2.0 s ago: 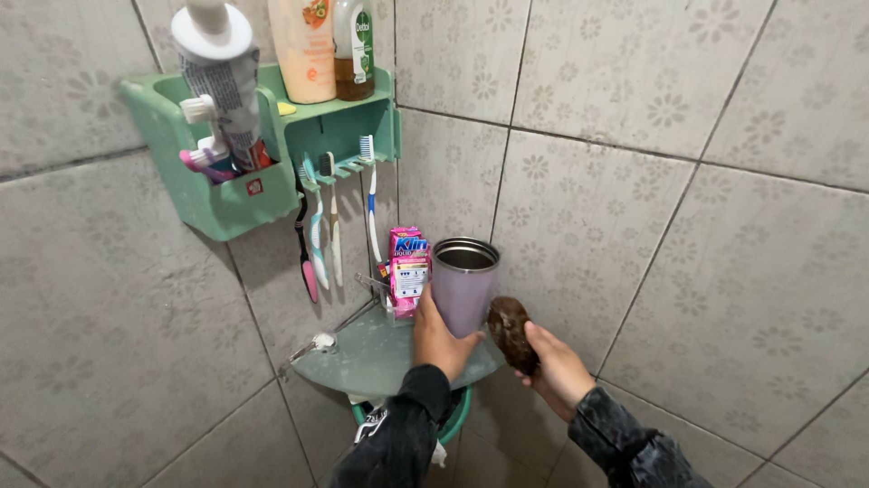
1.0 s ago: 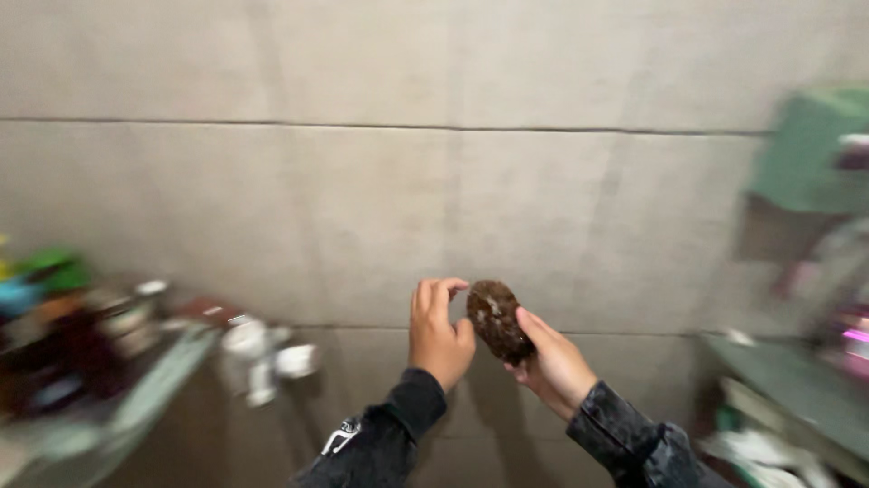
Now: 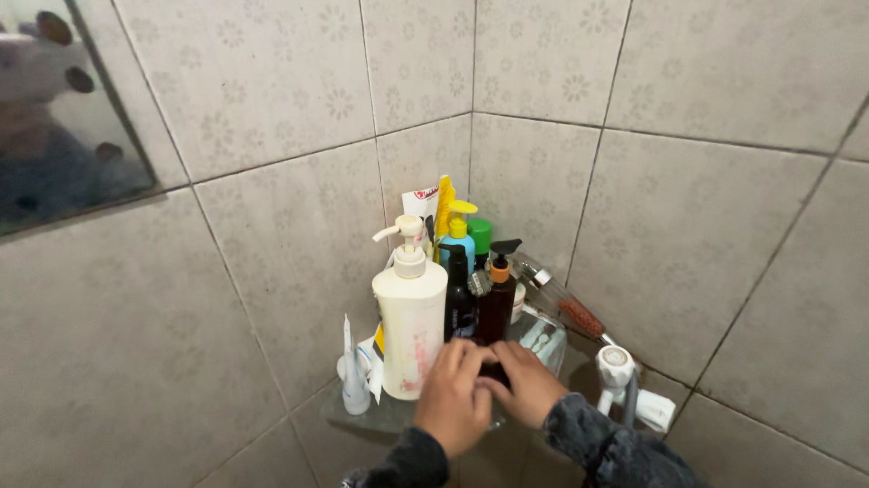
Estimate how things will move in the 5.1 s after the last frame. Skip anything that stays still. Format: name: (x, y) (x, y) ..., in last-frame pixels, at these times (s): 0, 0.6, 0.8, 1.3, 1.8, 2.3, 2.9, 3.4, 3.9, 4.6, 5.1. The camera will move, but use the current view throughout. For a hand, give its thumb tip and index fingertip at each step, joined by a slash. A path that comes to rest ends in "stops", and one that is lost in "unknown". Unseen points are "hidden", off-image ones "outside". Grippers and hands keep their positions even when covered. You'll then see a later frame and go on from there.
brown scrubbing pad: (494, 373) (484, 382) (505, 383) (485, 380) (451, 407) (458, 363) (488, 405) (549, 389) (563, 339) (562, 326) (550, 355)
large white pump bottle: (411, 323) (411, 323) (415, 321) (442, 312) (413, 291) (398, 308) (435, 331) (445, 321) stops
dark amber pump bottle with orange collar: (497, 309) (497, 309) (497, 309) (497, 309) (497, 309) (497, 309) (497, 309) (497, 309) (497, 309) (526, 306) (525, 300)
left hand: (478, 386)/(486, 361) (457, 350)/(393, 319) (472, 346)/(386, 310) (473, 344)/(399, 285) (459, 316)/(369, 240) (435, 335)/(351, 259) (470, 354)/(395, 285) (491, 350)/(414, 296) (564, 343)/(516, 304) (551, 312)/(511, 297) (549, 312)/(511, 294)
right hand: (483, 385)/(489, 356) (484, 407)/(482, 371) (512, 408)/(508, 376) (487, 407)/(484, 373) (461, 437)/(449, 395) (454, 388)/(452, 360) (493, 435)/(480, 396) (558, 419)/(548, 383) (565, 360)/(570, 339) (556, 345)/(566, 332) (538, 373)/(538, 353)

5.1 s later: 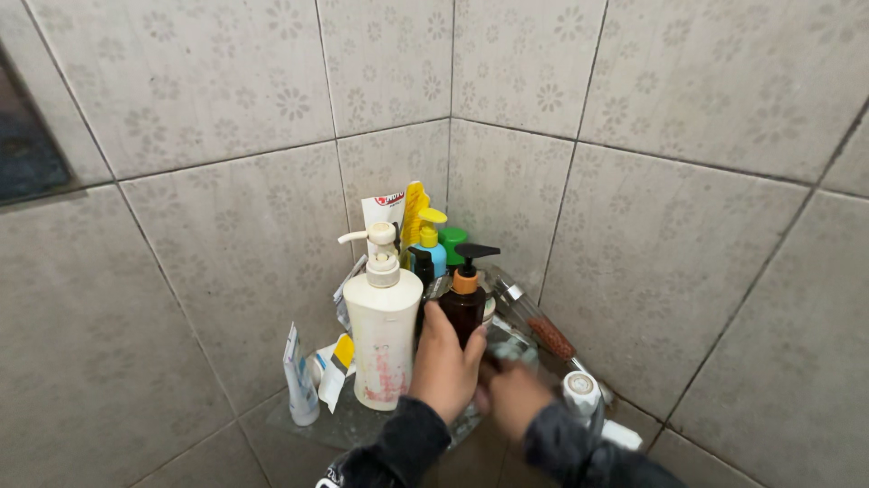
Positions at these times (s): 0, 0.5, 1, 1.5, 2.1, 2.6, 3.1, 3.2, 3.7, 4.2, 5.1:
brown scrubbing pad: (492, 373) (491, 370) (512, 347) (507, 343) (500, 337) (475, 414) (511, 400) (520, 400) (522, 410) (518, 393) (513, 387)
dark amber pump bottle with orange collar: (463, 314) (454, 328) (458, 329) (461, 330) (455, 320) (468, 317) (498, 321) stops
left hand: (480, 330)/(446, 308) (470, 338)/(438, 322) (468, 340)/(439, 326) (468, 343)/(436, 324) (467, 333)/(434, 310) (476, 332)/(445, 307) (510, 328)/(479, 300) (512, 327)/(480, 298) (511, 331)/(469, 288) (453, 454)/(456, 438) unknown
right hand: (476, 392)/(481, 370) (483, 395)/(495, 375) (503, 373)/(515, 370) (493, 359)/(511, 358) (483, 356)/(502, 358) (464, 434)/(476, 403) (504, 436)/(512, 398) (520, 432)/(527, 395) (540, 404)/(517, 398) (532, 394)/(509, 386) (529, 376)/(509, 377)

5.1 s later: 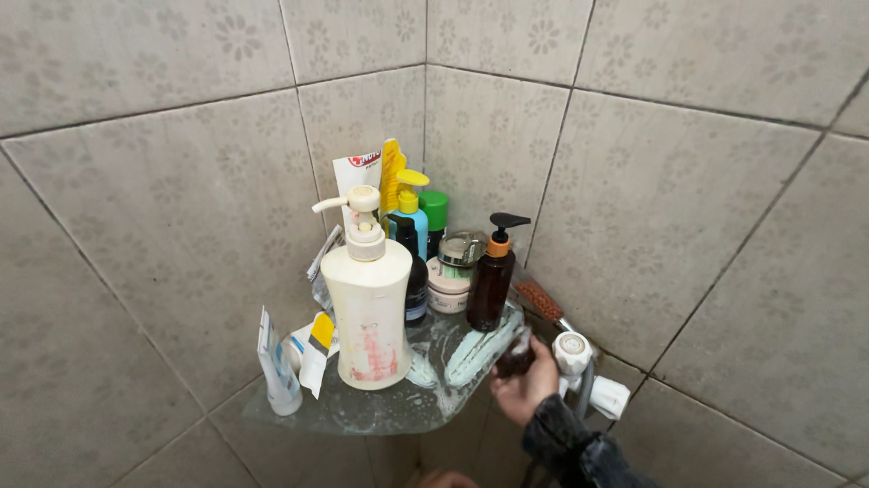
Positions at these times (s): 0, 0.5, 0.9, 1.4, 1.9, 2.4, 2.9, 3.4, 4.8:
brown scrubbing pad: (515, 355) (463, 426) (441, 449) (347, 459) (294, 470) (233, 450) (244, 456) (219, 462) (462, 410)
right hand: (530, 343)/(510, 344) (482, 400)/(457, 400) (452, 428)/(423, 444) (373, 427)/(337, 447) (313, 438)/(264, 454) (264, 420)/(224, 440) (284, 414)/(247, 433) (254, 426)/(206, 451) (467, 390)/(448, 389)

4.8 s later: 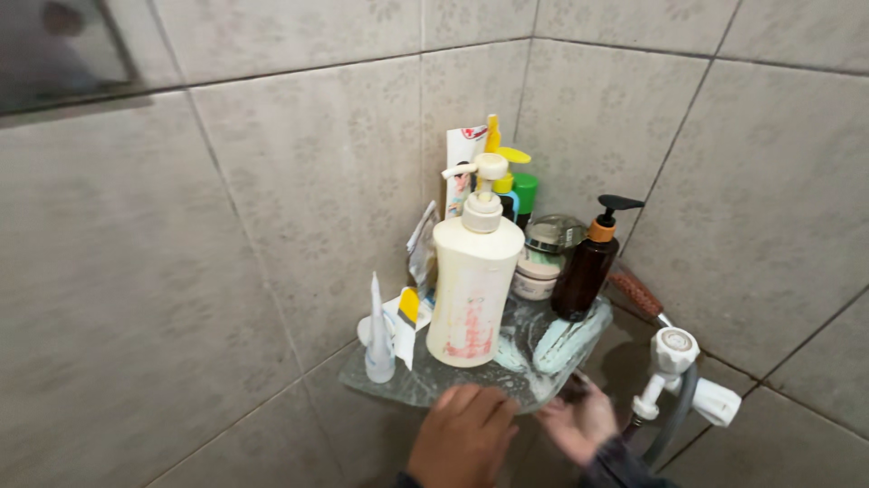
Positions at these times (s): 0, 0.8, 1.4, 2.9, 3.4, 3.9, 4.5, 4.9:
brown scrubbing pad: (572, 390) (597, 361) hidden (572, 340) (544, 314) (553, 339) (675, 353) outside
large white pump bottle: (472, 287) (472, 287) (472, 287) (492, 279) (485, 277) (498, 293) (602, 276) outside
left hand: (513, 435)/(515, 406) (526, 403)/(529, 384) (521, 398)/(526, 385) (555, 304)/(470, 260) (528, 308)/(446, 253) (526, 325)/(445, 247) (645, 320)/(578, 242) outside
right hand: (576, 372)/(557, 369) (590, 342)/(564, 333) (572, 335)/(549, 330) (572, 367)/(574, 338) (547, 343)/(557, 323) (554, 367)/(555, 335) (698, 358)/(683, 339) outside

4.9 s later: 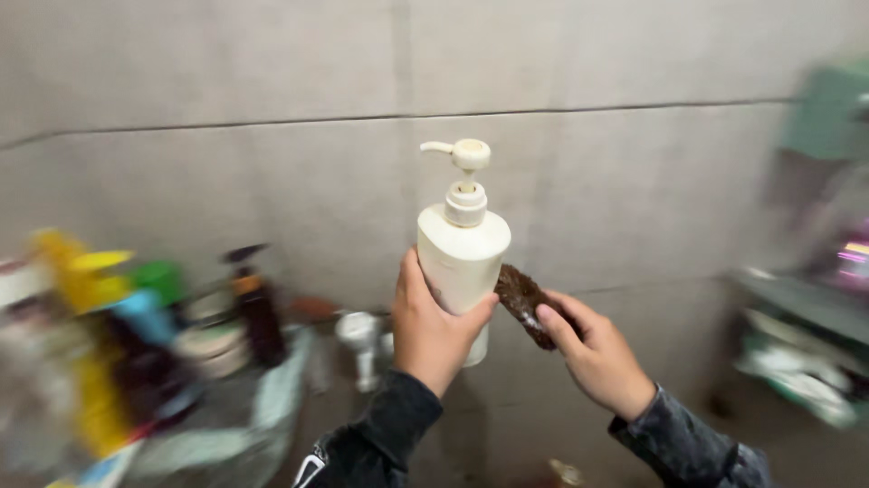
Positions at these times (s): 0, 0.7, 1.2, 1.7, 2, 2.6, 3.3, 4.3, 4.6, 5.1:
brown scrubbing pad: (531, 305) outside outside outside outside outside outside outside outside outside
large white pump bottle: (460, 274) outside outside outside outside outside outside outside outside outside
left hand: (494, 299)/(428, 247) outside outside outside outside outside outside outside outside outside
right hand: (544, 314)/(533, 297) outside outside outside outside outside outside outside outside outside

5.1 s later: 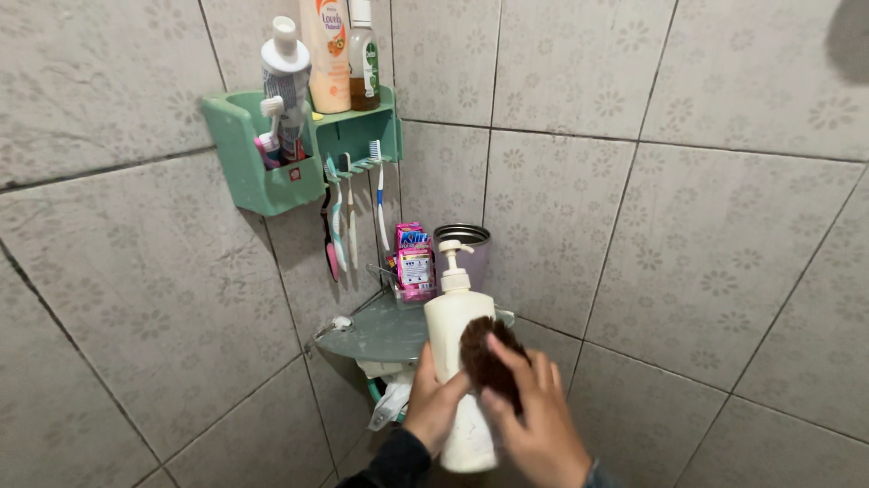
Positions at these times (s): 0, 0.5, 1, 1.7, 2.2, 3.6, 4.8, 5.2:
brown scrubbing pad: (492, 359) (511, 376) (508, 424) (517, 423) (492, 368) (362, 408) hidden hidden
large white pump bottle: (460, 374) (461, 374) (466, 375) (462, 337) (424, 281) (413, 290) hidden hidden
left hand: (474, 369)/(460, 337) (452, 364)/(452, 337) (495, 344)/(448, 305) (476, 319)/(425, 290) (455, 281)/(390, 239) (320, 386)/(333, 367) unknown
right hand: (494, 379)/(505, 327) (512, 382)/(507, 354) (509, 443)/(525, 391) (534, 398)/(499, 399) (510, 348)/(476, 357) (363, 424)/(361, 385) unknown

